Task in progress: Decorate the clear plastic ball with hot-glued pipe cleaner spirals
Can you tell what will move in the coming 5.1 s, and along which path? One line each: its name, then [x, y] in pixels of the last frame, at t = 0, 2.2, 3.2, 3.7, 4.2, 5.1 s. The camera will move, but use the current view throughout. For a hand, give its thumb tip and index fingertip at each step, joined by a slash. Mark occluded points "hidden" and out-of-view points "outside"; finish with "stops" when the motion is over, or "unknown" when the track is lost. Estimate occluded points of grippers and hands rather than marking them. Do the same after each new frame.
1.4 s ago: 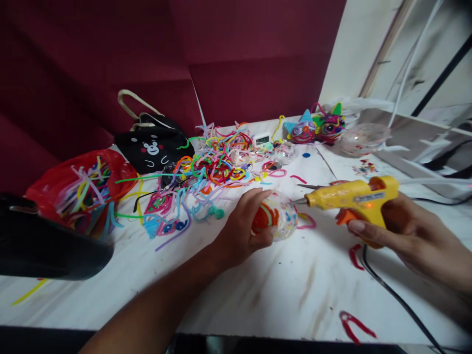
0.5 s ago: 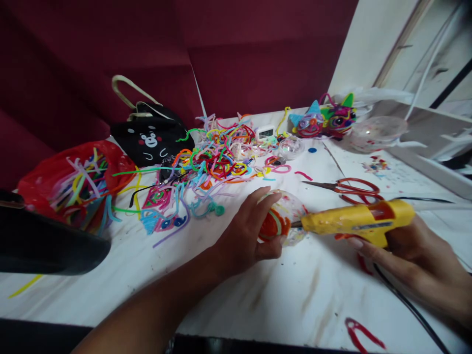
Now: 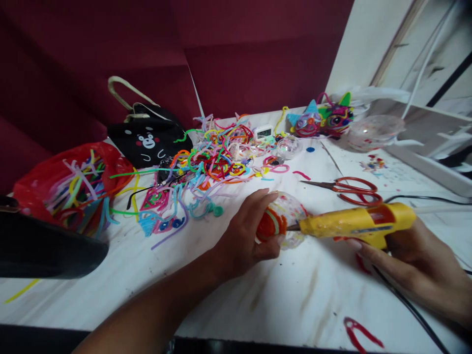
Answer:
yellow hot glue gun: [357, 223] [359, 228] [363, 214] [365, 205] [356, 229] [359, 243]
left hand: [282, 240]/[282, 197] [278, 234]/[276, 198] [278, 237]/[282, 199] [278, 238]/[282, 201] [274, 236]/[278, 200] [273, 243]/[282, 207]
right hand: [356, 244]/[364, 224] [357, 248]/[362, 234] unknown

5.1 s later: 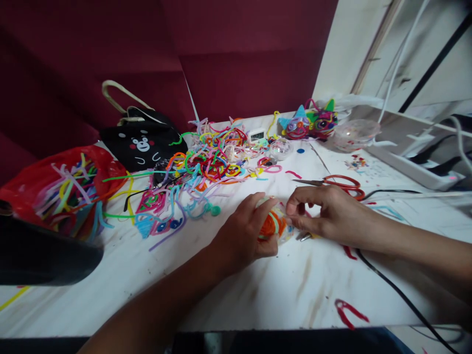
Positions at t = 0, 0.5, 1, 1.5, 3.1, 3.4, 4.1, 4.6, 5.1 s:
clear plastic ball with orange spiral: [274, 223] [274, 223] [273, 222] [269, 228] [262, 229] [261, 230] [260, 233] stops
right hand: [292, 218]/[291, 220] [290, 226]/[294, 223] [281, 222]/[291, 217] [277, 224]/[278, 212] [278, 220]/[251, 209] [279, 219]/[254, 215] [273, 235]/[260, 217] [276, 230]/[265, 223] [278, 227]/[261, 220]

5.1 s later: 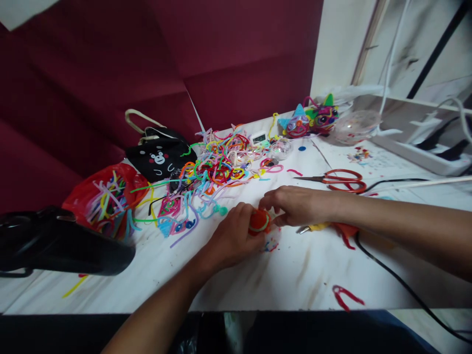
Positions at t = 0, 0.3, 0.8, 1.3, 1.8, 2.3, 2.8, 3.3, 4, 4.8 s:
yellow hot glue gun: [339, 228] [339, 228] [332, 224] [341, 205] [341, 205] [341, 205] [341, 205] [341, 205] [341, 205] [342, 217]
right hand: [277, 222]/[262, 216] [287, 221]/[274, 213] [325, 229]/[309, 227] [271, 227]/[267, 223] [269, 227]/[269, 231] [272, 224]/[275, 233] [272, 222]/[272, 230] [273, 221]/[267, 225] [277, 217]/[268, 221] [365, 235]/[365, 232]

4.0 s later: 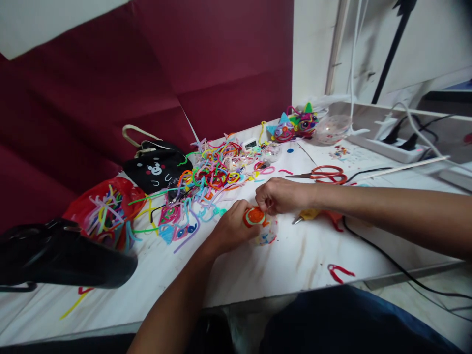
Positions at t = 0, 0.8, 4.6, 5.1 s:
clear plastic ball with orange spiral: [261, 225] [261, 222] [278, 180] [279, 181]
yellow hot glue gun: [321, 214] [329, 204] hidden hidden
left hand: [257, 226]/[254, 216] [256, 228]/[256, 213] [278, 191]/[267, 163] [278, 193]/[268, 164]
right hand: [273, 210]/[266, 215] [350, 217]/[349, 215] unknown

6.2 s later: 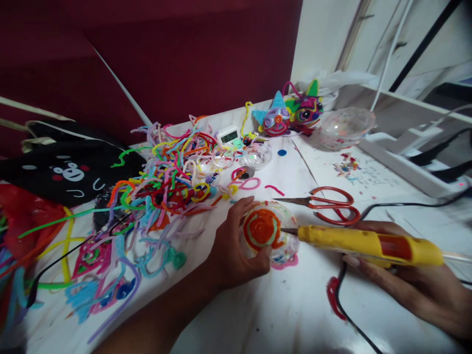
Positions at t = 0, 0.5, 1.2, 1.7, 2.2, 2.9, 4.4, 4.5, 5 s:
clear plastic ball with orange spiral: [268, 233] [268, 232] [268, 232] [269, 232] [269, 233] [264, 232] [268, 243] [268, 242] [261, 241]
yellow hot glue gun: [369, 245] [369, 251] hidden hidden [371, 252] [339, 208] hidden hidden [350, 206]
left hand: [265, 250]/[253, 200] [264, 248]/[250, 198] [265, 250]/[251, 199] [265, 250]/[252, 200] [265, 250]/[252, 200] [260, 243]/[249, 199] [266, 255]/[262, 206] [265, 256]/[263, 207] [263, 252]/[260, 201]

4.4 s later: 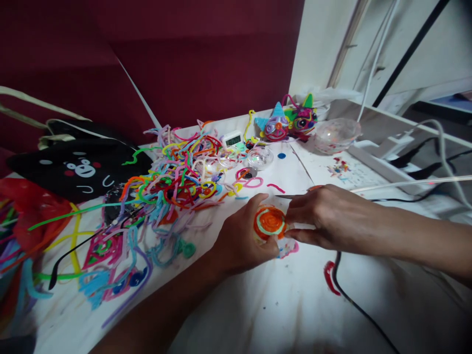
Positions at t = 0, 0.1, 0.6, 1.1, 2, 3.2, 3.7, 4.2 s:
clear plastic ball with orange spiral: [274, 228] [273, 228] [266, 229] [262, 231] [264, 230] [263, 231] [263, 232] [259, 233]
left hand: [271, 239]/[268, 198] [271, 240]/[268, 198] [268, 238]/[265, 195] [261, 242]/[269, 199] [265, 239]/[269, 200] [267, 243]/[266, 222] [273, 251]/[267, 220] [266, 256]/[261, 208]
right hand: [287, 233]/[292, 235] [287, 232]/[295, 235] [281, 228]/[289, 233] [275, 227]/[276, 229] [278, 230]/[276, 232] [281, 229]/[282, 235] [298, 254]/[294, 255] unknown

